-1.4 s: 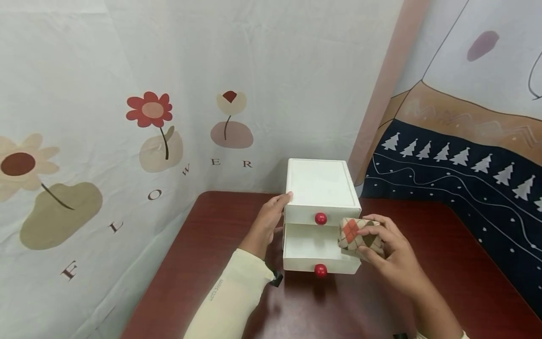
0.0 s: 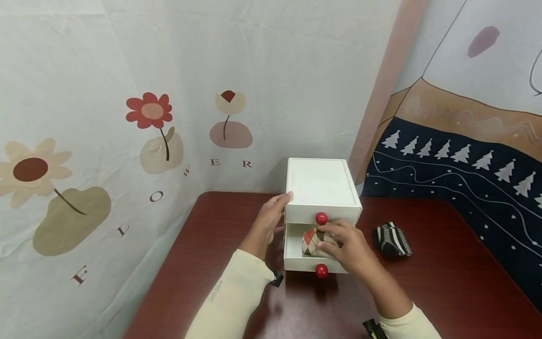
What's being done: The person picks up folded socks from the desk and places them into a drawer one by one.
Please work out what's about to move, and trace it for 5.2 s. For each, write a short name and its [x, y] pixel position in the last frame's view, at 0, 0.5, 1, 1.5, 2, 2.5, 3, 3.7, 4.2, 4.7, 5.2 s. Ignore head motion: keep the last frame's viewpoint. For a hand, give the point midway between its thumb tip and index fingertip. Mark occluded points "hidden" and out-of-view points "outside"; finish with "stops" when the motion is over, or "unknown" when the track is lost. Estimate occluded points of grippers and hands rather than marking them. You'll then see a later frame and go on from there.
white drawer with red knob: [321, 259] [321, 259] [321, 259] [321, 259] [321, 259] [322, 258] [321, 253] [319, 238] [319, 234] stops
right hand: [311, 238] [313, 238] [311, 240] [315, 239] [313, 263] [313, 280] [313, 271] [311, 249] [311, 244] stops

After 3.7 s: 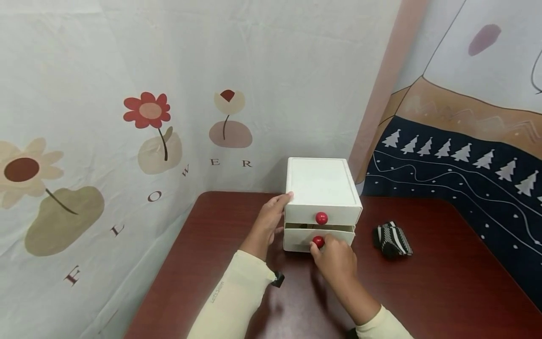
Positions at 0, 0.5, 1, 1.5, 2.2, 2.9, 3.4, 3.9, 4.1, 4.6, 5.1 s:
white drawer with red knob: hidden hidden [309, 246] [309, 246] [309, 246] [314, 246] [315, 248] [316, 254] [316, 257] [316, 260] [316, 265]
right hand: [311, 249] [311, 244] [311, 242] [311, 241] [309, 247] [309, 252] [310, 257] [310, 269] [311, 272] [312, 279] [312, 286]

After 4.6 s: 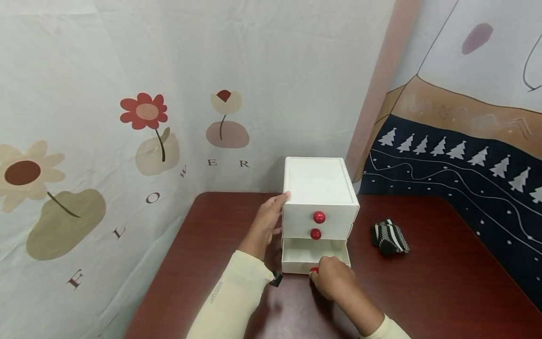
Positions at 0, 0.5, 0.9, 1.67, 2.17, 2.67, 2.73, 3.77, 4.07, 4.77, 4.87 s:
black and white striped folded socks: [390, 237] [390, 237] [390, 237] [390, 237] [390, 237] [386, 237] [386, 237] [385, 238] [385, 241] [384, 248] [383, 249]
right hand: [310, 278] [310, 284] [309, 289] [329, 283] [368, 251] [379, 233] [379, 233] [376, 236] [378, 239] [374, 245] [373, 247]

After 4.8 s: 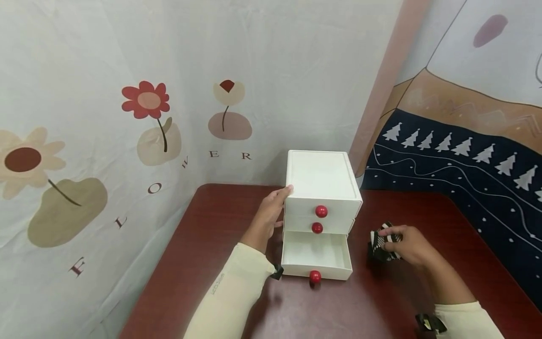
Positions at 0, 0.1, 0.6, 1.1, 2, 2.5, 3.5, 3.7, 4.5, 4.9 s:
black and white striped folded socks: [385, 244] [384, 245] [359, 252] [330, 248] [313, 250] [311, 250] [312, 249] [312, 245] stops
right hand: [375, 241] [374, 243] [351, 250] [322, 248] [307, 249] [305, 249] [312, 254] [309, 261] [308, 284] [307, 275]

